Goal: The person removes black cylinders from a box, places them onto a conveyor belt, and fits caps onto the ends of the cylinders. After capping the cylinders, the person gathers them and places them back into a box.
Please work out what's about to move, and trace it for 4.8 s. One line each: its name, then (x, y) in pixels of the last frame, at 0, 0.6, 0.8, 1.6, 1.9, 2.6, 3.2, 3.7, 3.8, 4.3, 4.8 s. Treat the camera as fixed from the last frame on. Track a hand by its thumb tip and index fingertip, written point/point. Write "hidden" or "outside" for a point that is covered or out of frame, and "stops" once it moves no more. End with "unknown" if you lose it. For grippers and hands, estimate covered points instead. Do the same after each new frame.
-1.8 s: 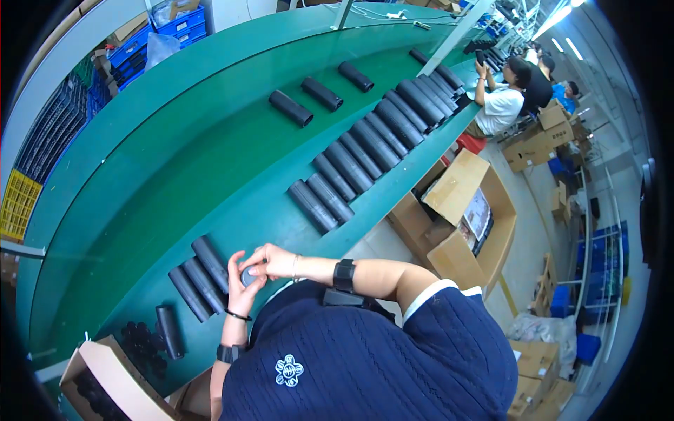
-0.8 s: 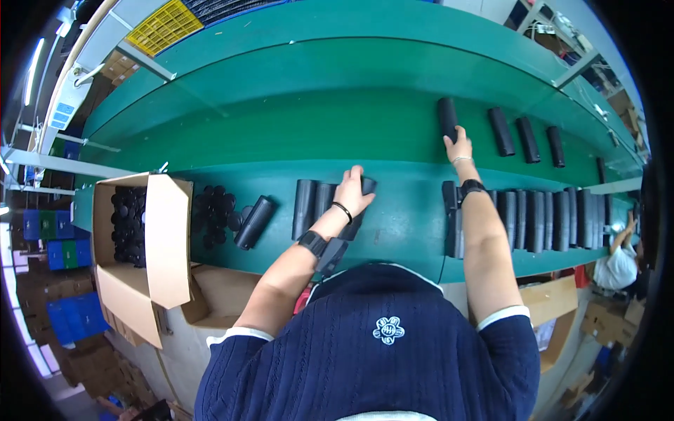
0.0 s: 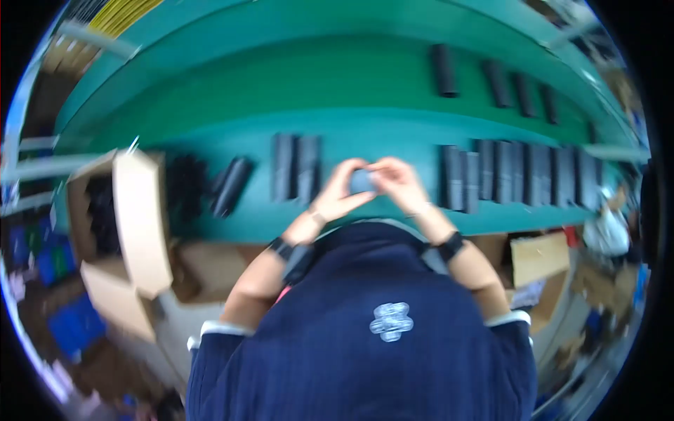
black cylinder: (362, 182) (391, 186) (390, 188) (405, 67) (395, 74) stops
black cylinder: (307, 168) (307, 168) (307, 168) (305, 169) (344, 156) (339, 168) (336, 157) (349, 166) (347, 165) (345, 165) (342, 171)
left hand: (369, 195)/(365, 165) (363, 180)/(359, 152) (368, 186)/(358, 153) (319, 169)/(309, 140) (353, 175)/(347, 141) (349, 176)/(339, 153) (357, 178)/(345, 139) (369, 183)/(362, 151) (365, 179)/(354, 147) (367, 179)/(354, 144) (370, 185)/(355, 153)
right hand: (373, 176)/(369, 170) (366, 168)/(365, 166) (356, 171)/(352, 171) (401, 92)/(414, 74) (379, 120)/(374, 118) (366, 162)/(360, 161) (359, 149)/(355, 144) (359, 183)/(361, 147) (360, 180)/(361, 147) (355, 180)/(358, 145) (366, 178)/(361, 148)

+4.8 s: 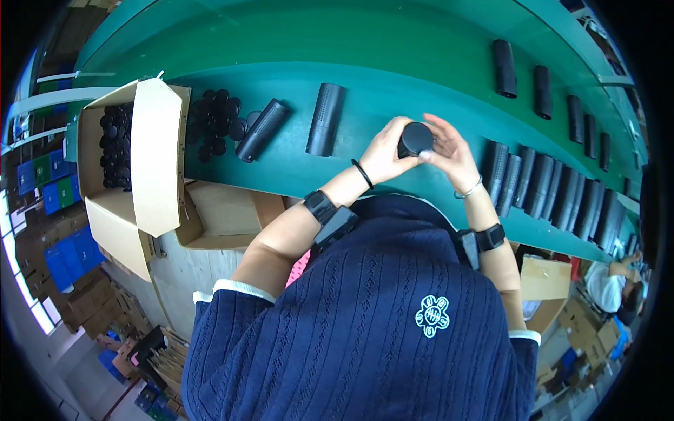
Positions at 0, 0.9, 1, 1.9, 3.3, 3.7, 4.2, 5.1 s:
black cylinder: (415, 139) (432, 76) (449, 49) (491, 55) stops
black cylinder: (325, 119) (330, 106) (331, 109) (403, 142) (456, 44) stops
black cylinder: (262, 129) (262, 129) (262, 129) (262, 129) (364, 126) (368, 127) (398, 21) (529, 158)
left hand: (423, 160)/(415, 123) (352, 95)/(316, 69) (346, 108)/(313, 79) (414, 168)/(413, 124) (379, 150)/(378, 114) (382, 142)/(379, 115) (307, 146)/(309, 139) (487, 261)/(487, 257)
right hand: (422, 153)/(424, 119) (432, 96)/(450, 78) (447, 65)/(466, 54) (421, 137)/(421, 128) (392, 123)/(390, 119) (390, 143)/(390, 119) (390, 55)/(400, 31) (495, 315)/(496, 312)

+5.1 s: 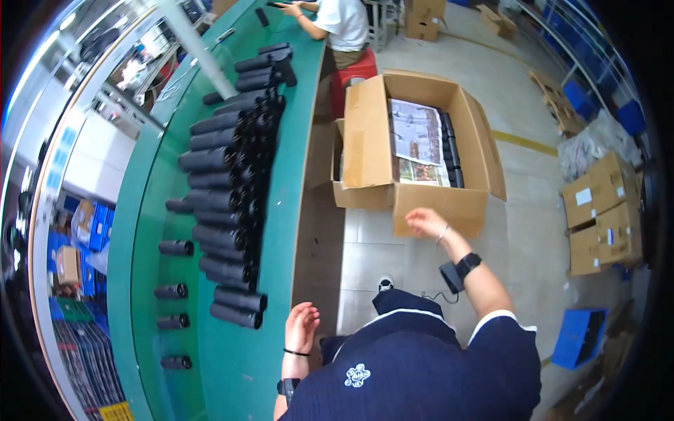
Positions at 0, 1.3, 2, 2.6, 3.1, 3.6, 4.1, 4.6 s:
newspaper sheets: (417, 142) (480, 131) (485, 419) (485, 397) (511, 370) hidden hidden hidden
left hand: (307, 309)/(308, 304) (360, 191)/(363, 191) (462, 265)/(462, 263) (457, 302)/(459, 298) (477, 248)/(477, 245) (430, 170)/(426, 180) (431, 193)/(419, 213) (434, 192)/(426, 212)
right hand: (409, 221)/(406, 219) (498, 177)/(500, 178) outside (459, 379)/(465, 384) (485, 303)/(486, 299) (479, 129)/(472, 124) (445, 149)/(443, 145) (433, 150)/(428, 141)

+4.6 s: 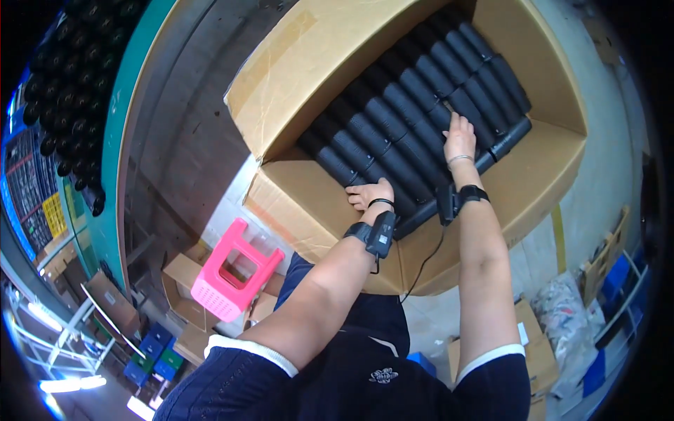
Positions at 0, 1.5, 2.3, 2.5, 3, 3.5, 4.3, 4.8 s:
bunch of black cylinders: (416, 166) (434, 159) (435, 161) (435, 165) (436, 186) (396, 230) (98, 260) (89, 249)
left hand: (382, 180)/(345, 192) (420, 173)/(391, 164) (422, 164)/(408, 144) (425, 168)/(406, 145) (422, 198)/(403, 155) (347, 267)/(355, 185) (87, 277)/(94, 255) (86, 266)/(92, 252)
right hand: (450, 132)/(458, 114) (457, 125)/(461, 110) (459, 145)/(448, 137) (460, 152)/(448, 139) (469, 185)/(459, 157) (437, 255)/(439, 198) (80, 259)/(90, 233) (72, 252)/(84, 232)

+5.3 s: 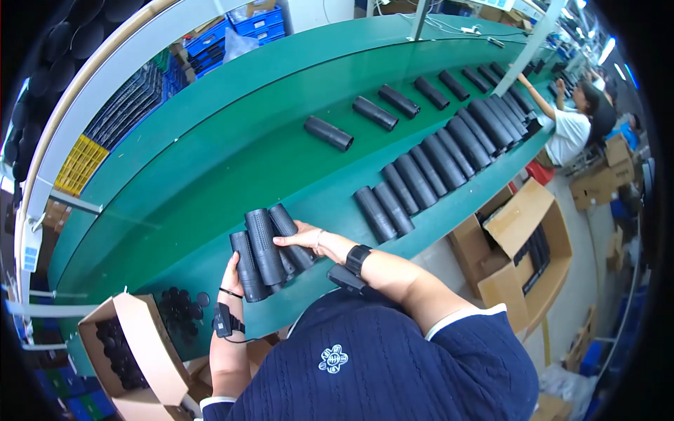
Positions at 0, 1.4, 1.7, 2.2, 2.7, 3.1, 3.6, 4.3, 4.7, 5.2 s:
black cylinder: hidden (229, 275) (228, 293) (225, 291) (203, 267) (297, 150) (305, 149) stops
black cylinder: hidden (241, 253) (241, 253) (241, 253) (241, 253) (242, 258) (227, 266) (210, 308) (196, 301) (184, 302)
left hand: (234, 252)/(250, 250) (247, 283)/(224, 264) (250, 297)/(230, 279) (249, 286)/(234, 275) (172, 279)/(193, 257) (244, 248)/(229, 250) (250, 265)/(235, 245) (243, 303)/(224, 287) (230, 296)/(208, 280) (204, 293)/(202, 278)
right hand: (274, 243)/(280, 228) (315, 219)/(330, 202) (267, 244)/(264, 240) (239, 276)/(233, 276) (234, 287)/(213, 252) (306, 168)/(316, 143) (256, 221)/(251, 222) (233, 286)/(225, 286) (219, 275)/(215, 276) (207, 279)/(204, 277)

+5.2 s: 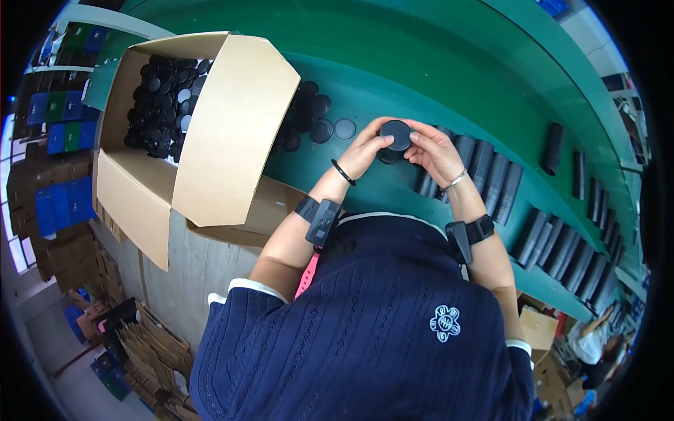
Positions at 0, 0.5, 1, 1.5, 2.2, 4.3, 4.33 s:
black cylinder: (394, 139) (434, 131) (536, 107) (541, 119) stops
black cylinder: (430, 174) (437, 168) (442, 165) (442, 139) (440, 160) (509, 106) (510, 108)
black cylinder: hidden hidden (478, 165) (478, 165) (478, 165) (452, 169) (452, 170)
left hand: (391, 139)/(397, 120) (389, 118)/(394, 104) (433, 147)/(427, 119) (414, 150)/(408, 115) (428, 177)/(429, 139) (469, 160)/(451, 125) (471, 171)/(455, 128)
right hand: (414, 133)/(405, 124) (401, 157)/(408, 116) (490, 110)/(509, 100) (422, 125)/(414, 118) (441, 150)/(430, 143) (495, 110)/(518, 112) (497, 109)/(520, 112)

